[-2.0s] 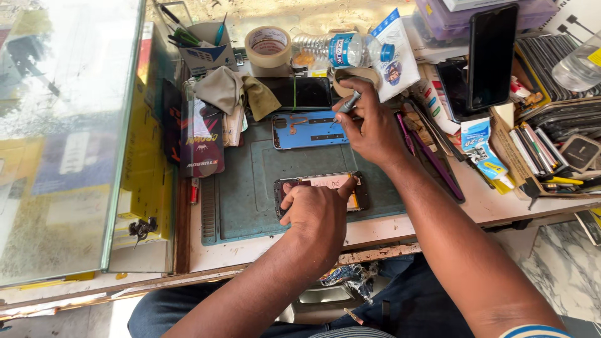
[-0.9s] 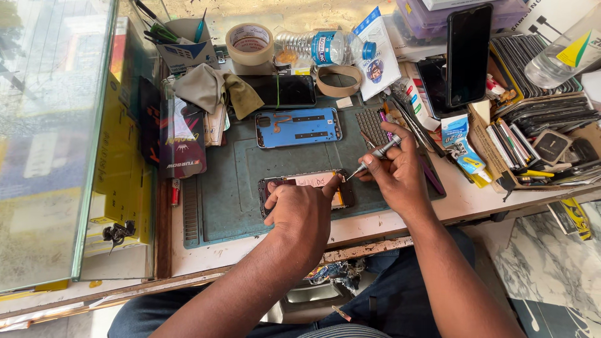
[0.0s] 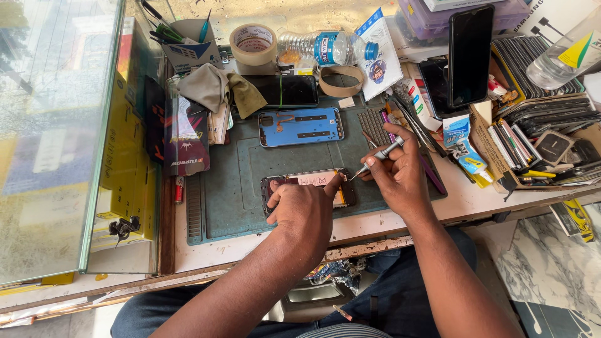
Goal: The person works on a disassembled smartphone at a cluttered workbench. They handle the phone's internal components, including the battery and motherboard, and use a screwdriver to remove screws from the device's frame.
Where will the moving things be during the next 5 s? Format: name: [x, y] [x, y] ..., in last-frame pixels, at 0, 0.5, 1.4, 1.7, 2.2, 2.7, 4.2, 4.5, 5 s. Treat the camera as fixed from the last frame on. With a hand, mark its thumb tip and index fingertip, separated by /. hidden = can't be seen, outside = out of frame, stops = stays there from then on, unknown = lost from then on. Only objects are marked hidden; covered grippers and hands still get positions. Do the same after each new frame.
silver precision screwdriver: [379, 157] [380, 159] [381, 158] [370, 162] [362, 163] [369, 161] [352, 166] [352, 114] [337, 114]
right hand: [370, 158]/[387, 126] [368, 161]/[388, 127] [369, 162]/[390, 127] [361, 171]/[369, 133] [352, 176]/[348, 144] [356, 173]/[362, 136] [348, 178]/[343, 144] [337, 124]/[351, 86] [326, 125]/[336, 90]

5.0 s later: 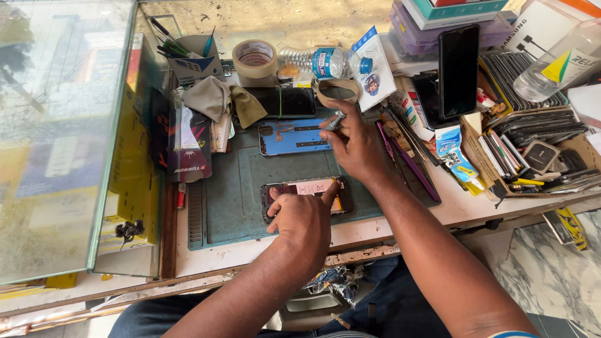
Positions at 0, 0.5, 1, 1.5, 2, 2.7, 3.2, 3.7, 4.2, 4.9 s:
silver precision screwdriver: [333, 124] [338, 123] [380, 173] [370, 181] [367, 184] [366, 182] [366, 184] [367, 184] [368, 181] [354, 210]
left hand: [302, 236]/[334, 177] [303, 242]/[335, 180] [305, 224]/[336, 177] [304, 238]/[334, 177] [306, 232]/[334, 175] [307, 230]/[333, 175] [307, 231]/[335, 176] [297, 228]/[334, 179] [311, 190]/[325, 180] [315, 238]/[312, 216]
right hand: [323, 134]/[332, 101] [326, 132]/[337, 99] [372, 179]/[393, 144] [363, 190]/[379, 156] [358, 192]/[371, 162] [360, 189]/[373, 157] [361, 191]/[376, 157] [360, 189]/[371, 163] [362, 186]/[372, 159] [351, 220]/[367, 181]

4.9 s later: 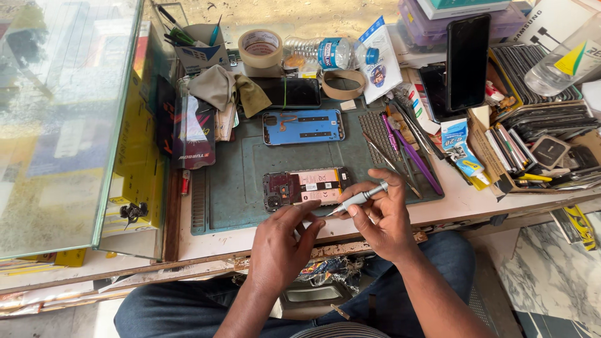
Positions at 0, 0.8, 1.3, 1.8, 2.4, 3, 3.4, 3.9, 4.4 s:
silver precision screwdriver: [358, 199] [355, 204] [350, 206] [343, 218] [345, 216] [344, 215] [341, 222] [350, 211] [356, 199]
left hand: [318, 225]/[316, 204] [311, 217]/[314, 222] [307, 214]/[312, 223] [302, 210]/[308, 218] [300, 207]/[306, 219] [300, 208]/[306, 218] [299, 207]/[305, 218] [283, 205]/[286, 197] [281, 203]/[281, 186]
right hand: [354, 209]/[371, 171] [350, 213]/[375, 173] [344, 216]/[370, 178] [334, 225]/[363, 204] [337, 224]/[366, 202] [336, 222]/[364, 200] [333, 226]/[357, 212] [341, 216]/[369, 199] [346, 208]/[374, 183]

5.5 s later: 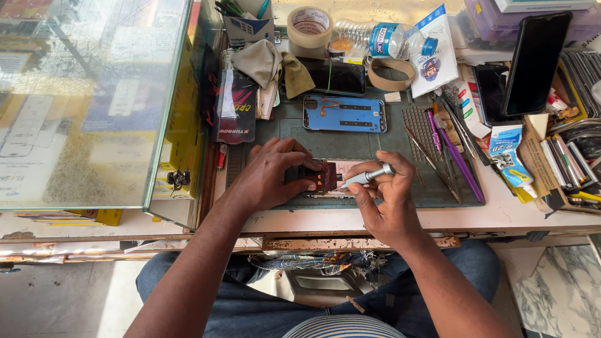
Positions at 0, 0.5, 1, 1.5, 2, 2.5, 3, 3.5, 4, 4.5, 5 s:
silver precision screwdriver: [365, 177] [348, 175] [328, 180] [339, 174] [335, 173] [329, 177] [341, 178] [382, 85] [381, 96] [378, 100] [338, 132]
opened smartphone with exposed battery: [338, 178] [334, 177] [337, 179] [331, 177] [330, 178] [341, 178] [342, 178] [352, 175] [357, 172] [358, 172] [354, 175]
left hand: [313, 191]/[317, 170] [313, 190]/[319, 167] [312, 188]/[315, 169] [312, 188]/[318, 168] [311, 188]/[317, 168] [312, 183]/[316, 170] [313, 206]/[324, 168] [322, 200]/[334, 164] [324, 181]/[328, 166] [325, 181]/[323, 155] [316, 171]/[312, 162]
right hand: [355, 185]/[378, 153] [342, 185]/[354, 153] [329, 193]/[321, 161] [323, 187]/[327, 152] [322, 185]/[322, 150] [316, 189]/[321, 154] [330, 193]/[339, 152] [369, 94]/[395, 47] [367, 107]/[381, 66] [363, 109]/[384, 69] [330, 144]/[337, 104]

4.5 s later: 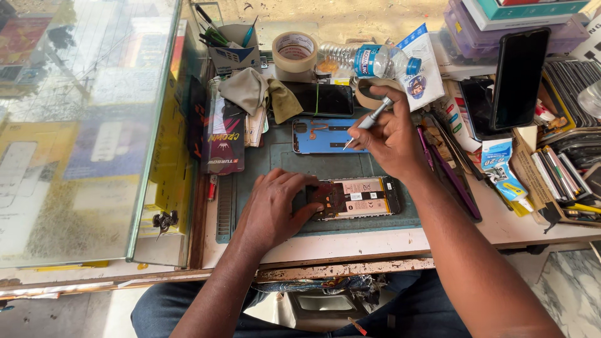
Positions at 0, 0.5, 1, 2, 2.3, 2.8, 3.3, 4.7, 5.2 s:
silver precision screwdriver: [369, 122] [330, 156] [329, 158] [341, 154] [341, 156] [335, 160] [333, 165] stops
left hand: [319, 209]/[315, 182] [309, 198]/[305, 189] [306, 195]/[306, 189] [316, 204]/[321, 188] [317, 201]/[322, 187] [320, 204]/[316, 189] [315, 200]/[316, 192] stops
right hand: [354, 131]/[373, 90] [322, 169]/[328, 129] [321, 172]/[326, 132] [331, 172]/[333, 132] [331, 173]/[332, 136] [327, 177]/[332, 136] [326, 179]/[331, 144] [326, 182]/[331, 152] [327, 181]/[332, 150]

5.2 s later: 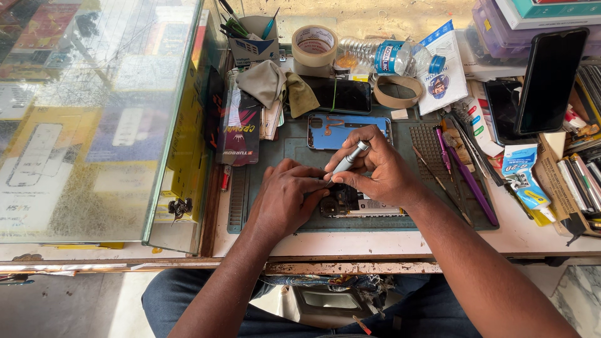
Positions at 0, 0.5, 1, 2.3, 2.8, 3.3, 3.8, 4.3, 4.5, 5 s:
right hand: [340, 177]/[347, 147] [339, 179]/[347, 148] [342, 178]/[346, 145] [346, 171]/[341, 133] [340, 178]/[339, 138] [339, 178]/[340, 140] [340, 179]/[341, 139] [340, 178]/[341, 140] [338, 180]/[340, 145] [339, 180]/[341, 146]

